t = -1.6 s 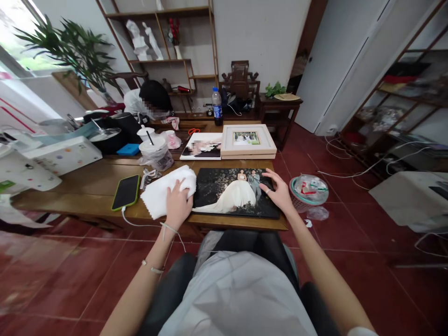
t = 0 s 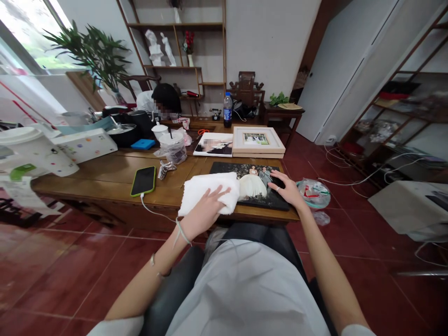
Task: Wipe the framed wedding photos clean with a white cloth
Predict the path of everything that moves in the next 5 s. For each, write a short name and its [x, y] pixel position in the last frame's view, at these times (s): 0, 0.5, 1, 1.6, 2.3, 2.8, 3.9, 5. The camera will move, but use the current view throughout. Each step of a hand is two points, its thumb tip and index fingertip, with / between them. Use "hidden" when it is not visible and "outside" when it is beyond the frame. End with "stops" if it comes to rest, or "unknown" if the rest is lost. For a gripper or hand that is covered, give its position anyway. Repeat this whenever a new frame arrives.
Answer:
white cloth: [209, 193] [219, 167] [224, 191] [220, 164] [221, 174] [226, 183] [241, 194] [219, 195]
left hand: [214, 209]/[226, 210] [228, 179]/[234, 177] [230, 209]/[236, 210] [231, 175]/[235, 172] [230, 186]/[236, 183] [234, 200]/[241, 198] [248, 212]/[254, 209] [223, 215]/[227, 217]

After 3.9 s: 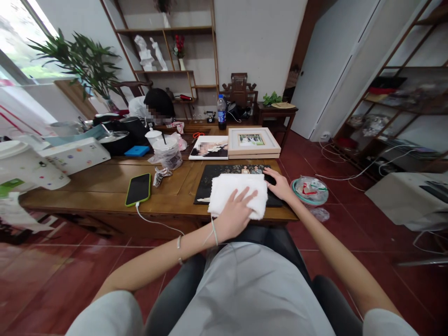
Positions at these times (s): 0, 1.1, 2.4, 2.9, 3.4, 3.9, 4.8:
white cloth: [238, 196] [216, 198] [214, 194] [222, 170] [243, 185] [245, 181] [246, 164]
left hand: [246, 214]/[253, 210] [221, 219]/[225, 221] [219, 213]/[222, 213] [236, 182]/[237, 178] [254, 203]/[257, 198] [261, 195]/[263, 189] [261, 170]/[262, 170]

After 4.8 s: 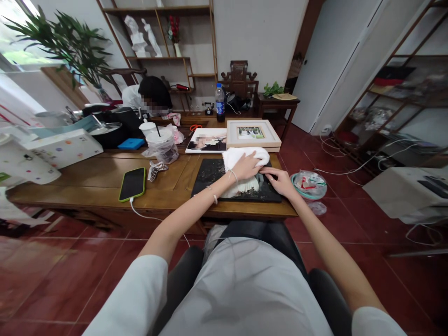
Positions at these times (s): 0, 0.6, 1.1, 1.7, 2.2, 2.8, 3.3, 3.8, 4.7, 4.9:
white cloth: [245, 159] [223, 164] [236, 198] [239, 175] [234, 181] [231, 178] [232, 176] [226, 172] [227, 161] [224, 159]
left hand: [261, 165]/[262, 164] [237, 177]/[239, 174] [250, 222]/[251, 218] [252, 193]/[256, 189] [246, 200]/[250, 196] [239, 194]/[246, 191] [238, 191]/[247, 191] [237, 185]/[240, 183] [240, 172]/[238, 173] [239, 168]/[237, 168]

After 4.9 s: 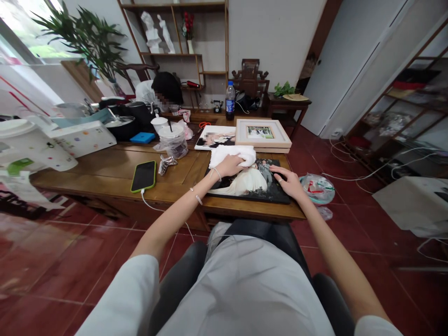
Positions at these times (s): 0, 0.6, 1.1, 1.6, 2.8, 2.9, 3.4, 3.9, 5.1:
white cloth: [232, 157] [240, 195] [228, 157] [224, 192] [215, 188] [215, 195] [213, 157] [201, 189] [219, 189]
left hand: [247, 167]/[245, 167] [247, 216]/[258, 213] [241, 168]/[239, 166] [231, 210]/[238, 210] [221, 206]/[226, 208] [220, 214]/[225, 217] [223, 168]/[222, 168] [208, 204]/[212, 207] [227, 206]/[230, 207]

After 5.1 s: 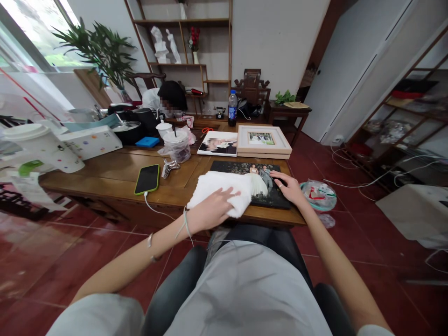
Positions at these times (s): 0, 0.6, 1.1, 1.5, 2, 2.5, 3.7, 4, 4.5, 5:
white cloth: [221, 193] [223, 163] [225, 187] [231, 192] [238, 163] [242, 199] [259, 209] [250, 177] [258, 164] [246, 200]
left hand: [228, 210]/[230, 211] [236, 173]/[232, 174] [231, 205]/[238, 204] [235, 212]/[243, 211] [252, 172]/[250, 172] [253, 219]/[255, 215] [276, 230]/[276, 227] [265, 190]/[266, 188] [274, 173]/[275, 171] [258, 217]/[262, 215]
right hand: [275, 179]/[269, 176] [276, 179]/[269, 176] [275, 180]/[268, 176] [275, 179]/[268, 175] [275, 180]/[268, 175] [276, 180]/[268, 176] [276, 180]/[269, 176] [277, 181]/[269, 174] [279, 175]/[280, 163] [272, 180]/[268, 173]

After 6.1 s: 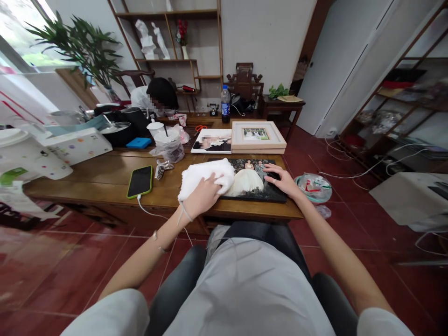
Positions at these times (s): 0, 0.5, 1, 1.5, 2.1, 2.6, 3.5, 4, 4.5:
white cloth: [206, 180] [210, 178] [211, 169] [213, 188] [213, 167] [213, 183] [210, 194] [219, 170] [224, 178]
left hand: [218, 192]/[221, 193] [223, 192]/[218, 195] [226, 179]/[223, 181] [225, 204]/[224, 207] [225, 179]/[222, 180] [221, 197]/[220, 203] [217, 210]/[219, 215] [236, 182]/[229, 181] [237, 194]/[238, 193]

